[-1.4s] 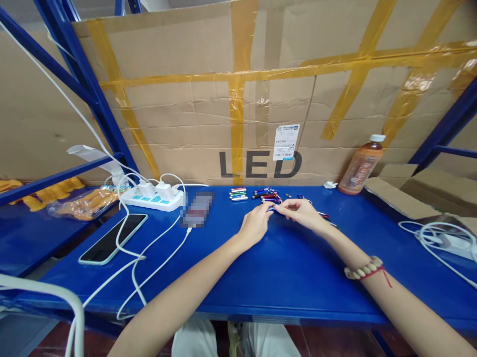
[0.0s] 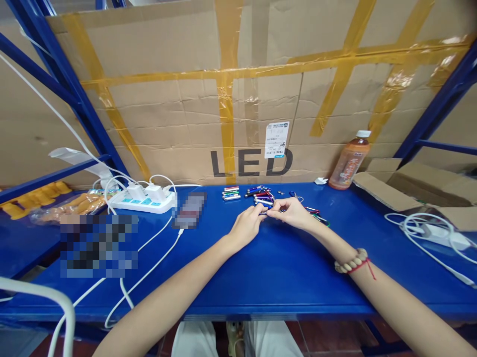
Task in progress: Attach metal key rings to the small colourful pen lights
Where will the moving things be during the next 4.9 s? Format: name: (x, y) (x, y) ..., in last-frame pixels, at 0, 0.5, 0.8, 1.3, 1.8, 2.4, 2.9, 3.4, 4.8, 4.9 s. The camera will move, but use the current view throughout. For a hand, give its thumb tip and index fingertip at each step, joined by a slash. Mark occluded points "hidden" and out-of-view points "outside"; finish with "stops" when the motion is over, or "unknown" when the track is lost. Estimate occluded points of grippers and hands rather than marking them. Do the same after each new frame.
right hand: (266, 212)/(273, 217) (265, 210)/(273, 215) (265, 210)/(274, 214) (268, 205)/(268, 202) (273, 212)/(269, 210) (270, 215)/(273, 216) (268, 208)/(272, 214) (268, 205)/(269, 204) (267, 210)/(268, 213) (266, 210)/(269, 214)

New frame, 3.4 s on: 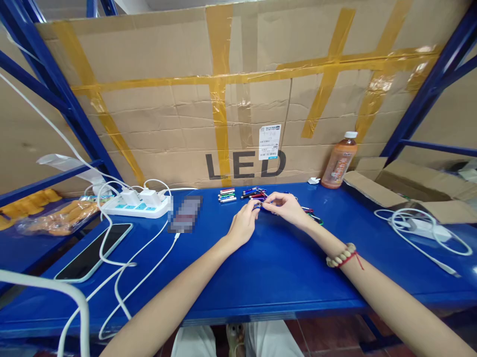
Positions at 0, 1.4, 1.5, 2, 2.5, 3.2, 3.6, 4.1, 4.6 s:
small blue pen light: (257, 206) (256, 212) (255, 212) (253, 210) (255, 208) (260, 213) (264, 213) stops
key ring with blue clip: (263, 205) (262, 211) (262, 211) (260, 208) (288, 185) (292, 197) (292, 195) (288, 199) (287, 198)
left hand: (256, 209)/(261, 206) (256, 213)/(260, 213) (256, 214)/(260, 213) (257, 212)/(258, 209) (256, 210)/(258, 208) (262, 214)/(265, 213) stops
right hand: (263, 206)/(264, 205) (262, 211)/(263, 214) (261, 211)/(264, 215) (257, 209)/(261, 213) (288, 185)/(290, 188) (295, 201)/(295, 201) (295, 200)/(294, 196) (292, 208)/(290, 204) (290, 201)/(287, 199)

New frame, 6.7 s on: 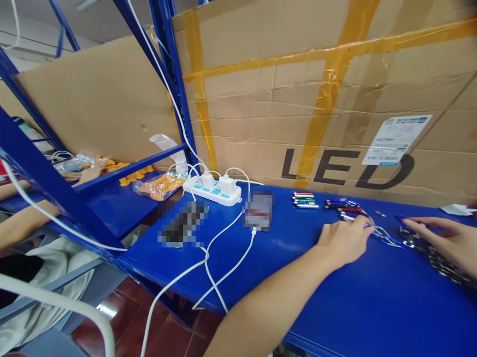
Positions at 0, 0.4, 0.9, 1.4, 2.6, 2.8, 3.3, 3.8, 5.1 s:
small blue pen light: (368, 226) (379, 232) (373, 231) (373, 229) (380, 231) (378, 233) (376, 230) (376, 238) (382, 237)
key ring with blue clip: hidden (393, 211) (386, 224) (387, 228) (395, 233) (393, 234) (393, 232) (393, 240) (403, 239)
left hand: (375, 229)/(369, 226) (384, 235)/(379, 230) (380, 236)/(375, 228) (380, 234)/(375, 228) (384, 234)/(389, 231) (381, 235)/(385, 233) (373, 232)/(380, 229) (377, 240)/(379, 240) (385, 241)/(391, 238)

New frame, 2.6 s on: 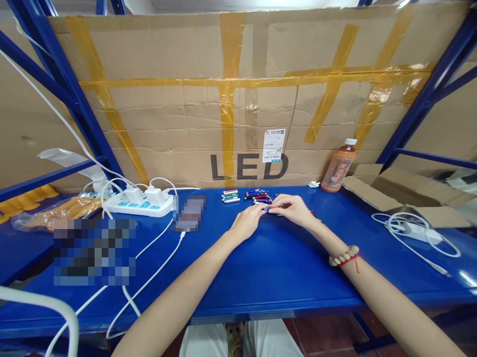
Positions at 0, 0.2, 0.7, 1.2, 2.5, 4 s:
right hand: (269, 211)/(269, 209) (269, 212)/(270, 212) (269, 212)/(269, 213) (269, 216)/(272, 218) (269, 210)/(280, 218) (270, 212)/(275, 215)

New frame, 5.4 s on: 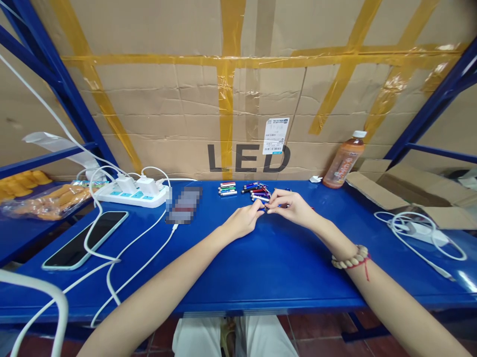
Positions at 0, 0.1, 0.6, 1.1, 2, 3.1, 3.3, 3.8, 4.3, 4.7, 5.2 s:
left hand: (262, 212)/(263, 212) (262, 212)/(263, 212) (264, 213)/(265, 212) (262, 211)/(264, 211) (259, 205)/(264, 198) (258, 206)/(262, 199) (258, 206)/(263, 199) (258, 206)/(264, 198) (260, 207)/(265, 200) (257, 205)/(264, 200) (260, 208)/(261, 208)
right hand: (269, 211)/(268, 213) (269, 211)/(269, 213) (269, 213)/(272, 214) (265, 209)/(272, 213) (264, 203)/(267, 205) (264, 204)/(261, 200) (264, 204)/(263, 202) (264, 204)/(264, 204) (265, 205)/(264, 205) (265, 203)/(266, 205) (264, 207)/(267, 208)

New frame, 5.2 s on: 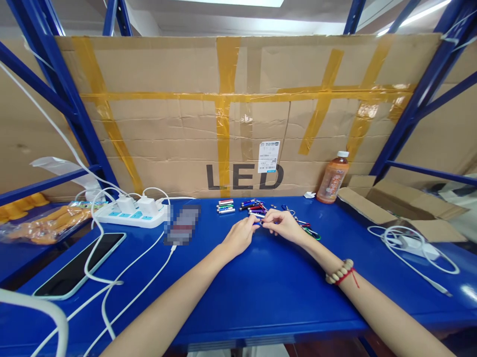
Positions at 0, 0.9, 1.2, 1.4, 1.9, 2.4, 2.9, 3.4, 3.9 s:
right hand: (262, 225)/(265, 226) (258, 223)/(264, 228) (257, 222)/(263, 228) (258, 221)/(264, 228) (259, 222)/(264, 227) (258, 223)/(265, 227) (259, 220)/(264, 227) (260, 220)/(264, 227) (263, 222)/(260, 217)

